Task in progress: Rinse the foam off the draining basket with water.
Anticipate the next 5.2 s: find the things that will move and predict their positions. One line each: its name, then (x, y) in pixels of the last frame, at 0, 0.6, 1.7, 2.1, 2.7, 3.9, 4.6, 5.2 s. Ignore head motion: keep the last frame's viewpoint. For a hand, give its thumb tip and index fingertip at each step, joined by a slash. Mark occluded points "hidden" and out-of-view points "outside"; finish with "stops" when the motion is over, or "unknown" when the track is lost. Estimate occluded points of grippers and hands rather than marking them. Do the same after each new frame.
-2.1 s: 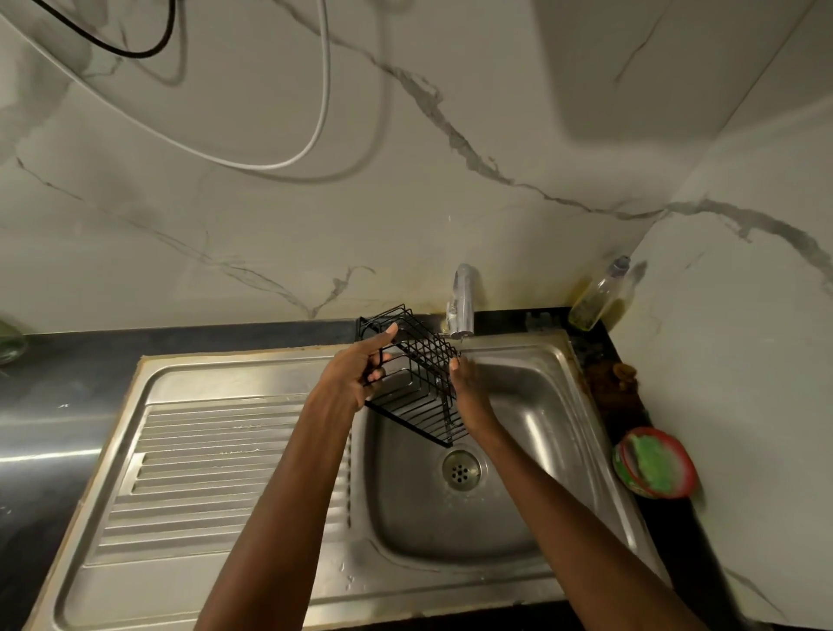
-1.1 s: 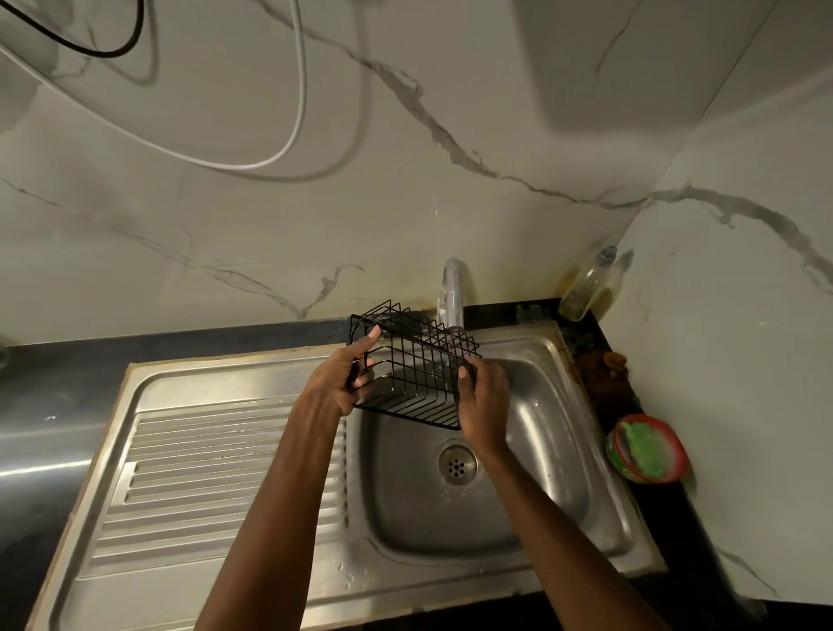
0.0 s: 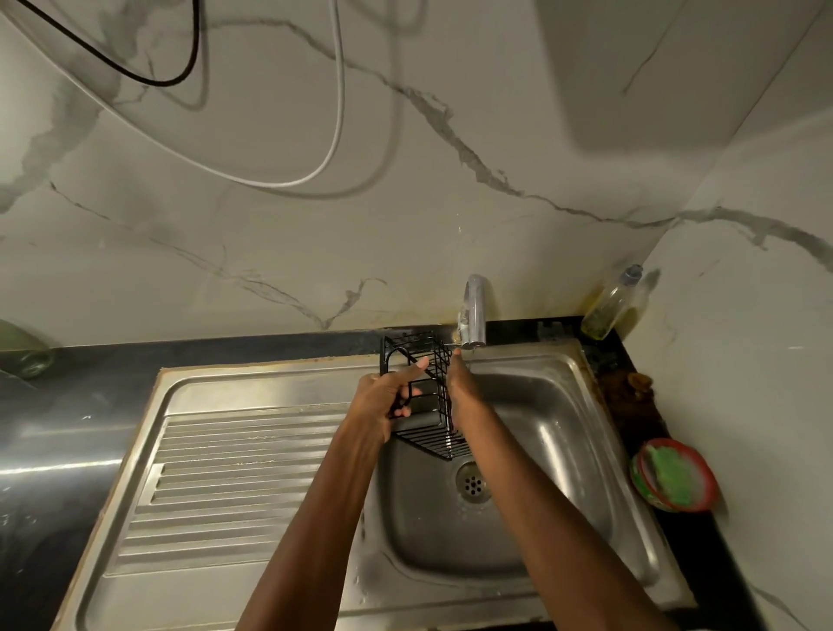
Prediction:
black wire draining basket: (424, 394) (424, 390) (425, 390) (427, 390) (410, 404) (395, 408) (433, 395) (415, 394)
left hand: (429, 365)/(413, 387) (403, 352)/(397, 373) (398, 352)/(393, 372) (395, 361)/(383, 388) (367, 380)/(354, 411) (321, 386)/(319, 428) (356, 374)/(361, 417) (336, 375)/(345, 419)
right hand: (458, 341)/(450, 372) (439, 355)/(438, 340) (471, 370)/(469, 371) (488, 375)/(471, 372) (467, 352)/(459, 343) (443, 336)/(447, 347) (488, 338)/(477, 334) (471, 346)/(466, 336)

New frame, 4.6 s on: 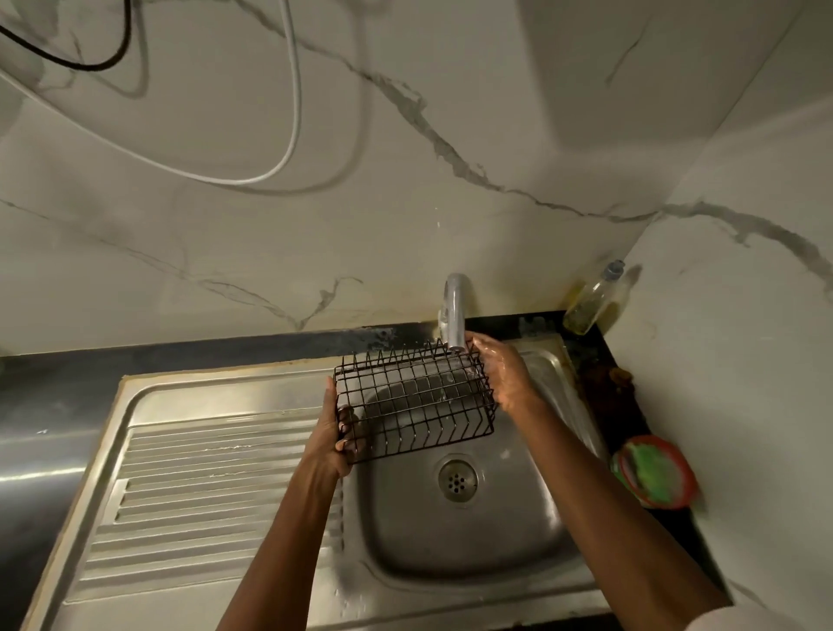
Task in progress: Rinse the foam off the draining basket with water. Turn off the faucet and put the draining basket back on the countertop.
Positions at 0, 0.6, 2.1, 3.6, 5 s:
black wire draining basket: (414, 401) (395, 399) (398, 407) (451, 482) (462, 473)
left hand: (333, 380)/(338, 426) (311, 383)/(321, 429) (359, 362)/(353, 400) (386, 421)/(403, 449) (382, 430)/(408, 440)
right hand: (470, 340)/(459, 335) (452, 348)/(447, 337) (432, 361)/(424, 344) (504, 427)/(514, 454) (565, 446)/(537, 470)

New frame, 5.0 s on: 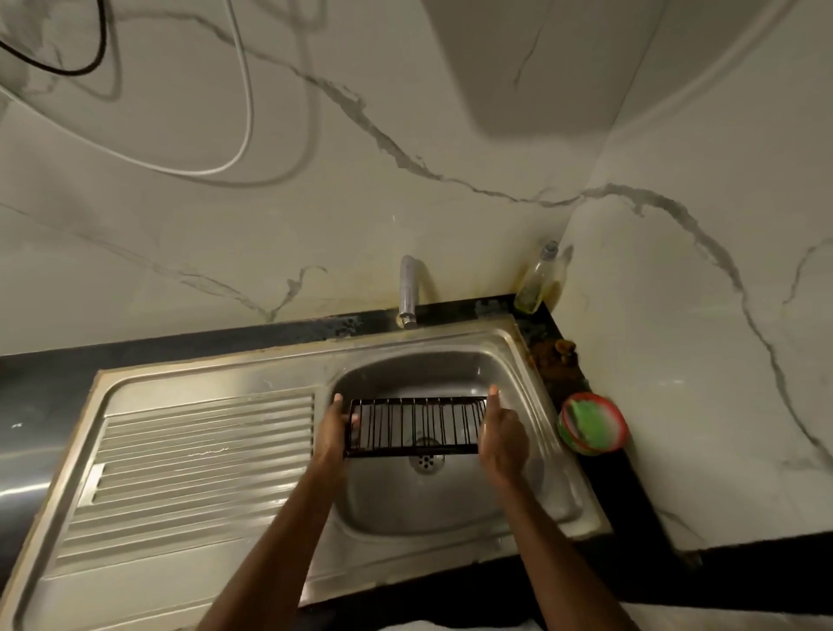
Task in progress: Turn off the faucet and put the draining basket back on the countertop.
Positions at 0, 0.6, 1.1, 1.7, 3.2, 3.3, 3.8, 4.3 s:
black wire draining basket: (416, 427) (425, 414) (428, 433) (422, 411) (227, 463) (223, 465) (226, 463) (219, 467)
left hand: (343, 394)/(369, 404) (330, 411)/(337, 411) (344, 409)/(364, 423) (339, 402)/(364, 411) (194, 548)/(224, 559) (196, 550)/(224, 559) (193, 537)/(219, 549) (185, 546)/(212, 552)
right hand: (503, 393)/(483, 420) (505, 384)/(498, 378) (505, 440)/(489, 428) (505, 413)/(486, 410) (263, 380)/(252, 388) (255, 380)/(243, 386) (252, 383)/(257, 389) (244, 373)/(251, 386)

